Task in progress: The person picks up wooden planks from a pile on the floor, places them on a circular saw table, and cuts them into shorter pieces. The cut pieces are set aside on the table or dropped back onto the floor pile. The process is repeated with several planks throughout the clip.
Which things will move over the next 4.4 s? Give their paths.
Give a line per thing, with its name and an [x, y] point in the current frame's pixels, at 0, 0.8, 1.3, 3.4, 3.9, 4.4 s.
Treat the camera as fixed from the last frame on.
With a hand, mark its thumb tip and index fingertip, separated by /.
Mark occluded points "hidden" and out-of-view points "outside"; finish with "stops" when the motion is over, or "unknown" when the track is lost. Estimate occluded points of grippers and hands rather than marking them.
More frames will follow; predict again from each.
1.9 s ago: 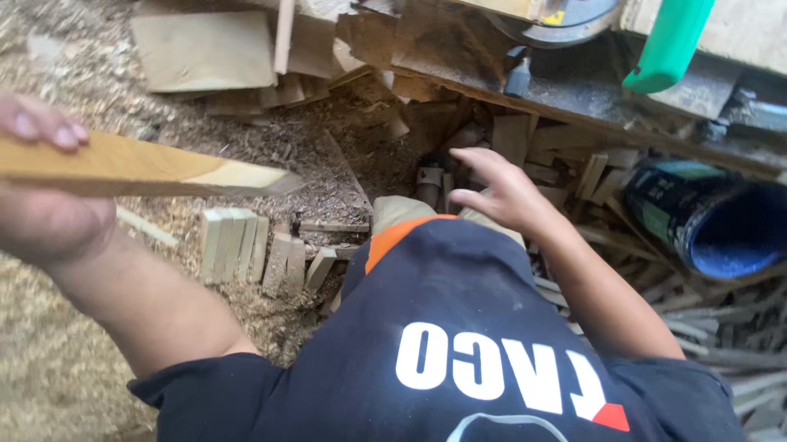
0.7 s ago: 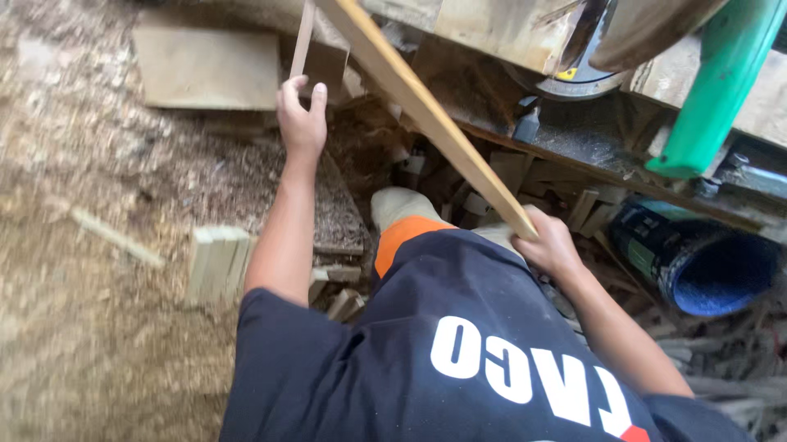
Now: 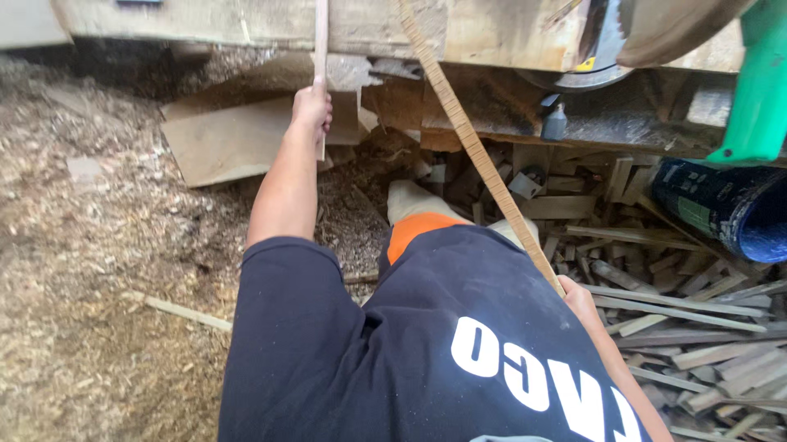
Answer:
long tapered wooden plank: [480, 153] [477, 158] [513, 140] [468, 182] [476, 207] outside
thin pale wooden strip: [321, 55] [278, 58] [373, 12] hidden hidden hidden
left hand: [321, 69]/[331, 96] [279, 62]/[287, 82] outside/[386, 16] unknown
right hand: [545, 291]/[551, 283] [536, 280]/[545, 273] [538, 240]/[540, 230] [524, 273]/[519, 270] [528, 278]/[526, 271] [463, 184]/[473, 150]

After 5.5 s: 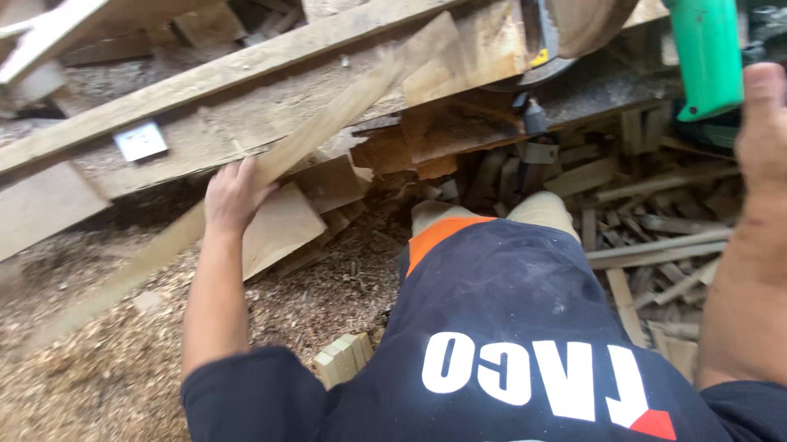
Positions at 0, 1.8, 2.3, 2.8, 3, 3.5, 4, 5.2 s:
long tapered wooden plank: [246, 182] hidden [314, 72] [299, 122] [294, 140] [288, 228] [273, 238] [315, 198]
miter saw head with green handle: [703, 37] [767, 2] [740, 3] [743, 21] [741, 24] [742, 43] hidden hidden
right hand: [715, 106]/[771, 54] [771, 21]/[754, 33] [721, 48]/[742, 27] [723, 44]/[731, 36] [724, 43]/[717, 55] [734, 42]/[723, 53] unknown

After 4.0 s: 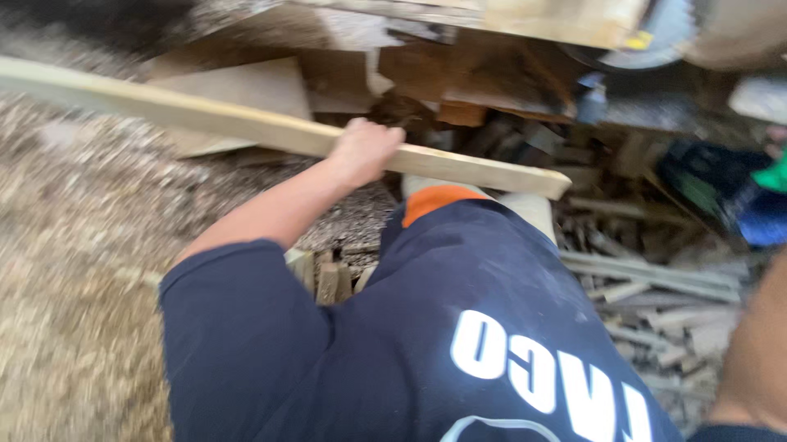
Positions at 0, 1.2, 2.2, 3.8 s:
long tapered wooden plank: [252, 125] [314, 97] [27, 19] [443, 77]
left hand: [375, 163]/[385, 148] [430, 161]/[435, 150] [127, 93]/[61, 69] [395, 92]/[398, 50]

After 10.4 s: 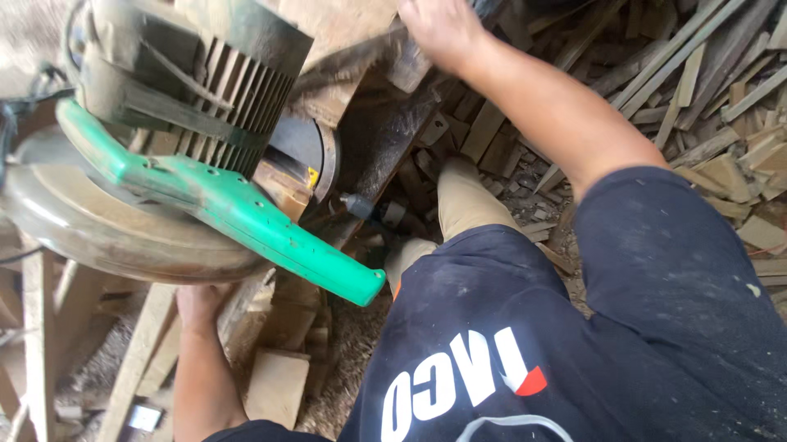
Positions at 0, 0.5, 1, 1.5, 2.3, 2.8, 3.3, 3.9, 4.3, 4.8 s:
long tapered wooden plank: [197, 313] [231, 312] [288, 334] [368, 331] [374, 340] [336, 341] [316, 363] outside [154, 405] [203, 362]
rough-edged wooden offcut: [420, 124] [477, 156] [589, 182] [688, 7] hidden hidden hidden hidden hidden hidden
left hand: [235, 267]/[215, 246] [251, 301]/[233, 281] [314, 323]/[296, 307] [381, 339]/[365, 319] [397, 319]/[377, 299] [363, 317]/[344, 305] [336, 356]/[318, 341] outside [329, 368]/[307, 363] [293, 363]/[228, 376]

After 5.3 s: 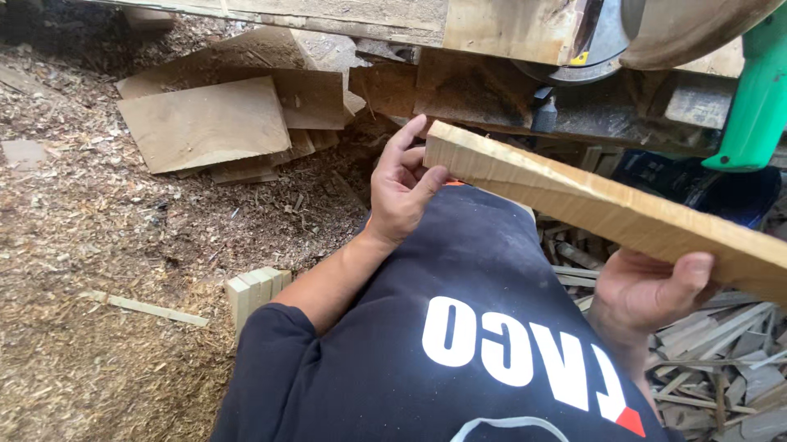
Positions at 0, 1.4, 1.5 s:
long tapered wooden plank: [639, 223] [579, 110] [574, 104]
left hand: [441, 175]/[427, 129] [397, 156]/[397, 125] [395, 134]/[394, 106]
right hand: [700, 262]/[712, 225] [529, 128]/[522, 119] [526, 148]/[522, 134]

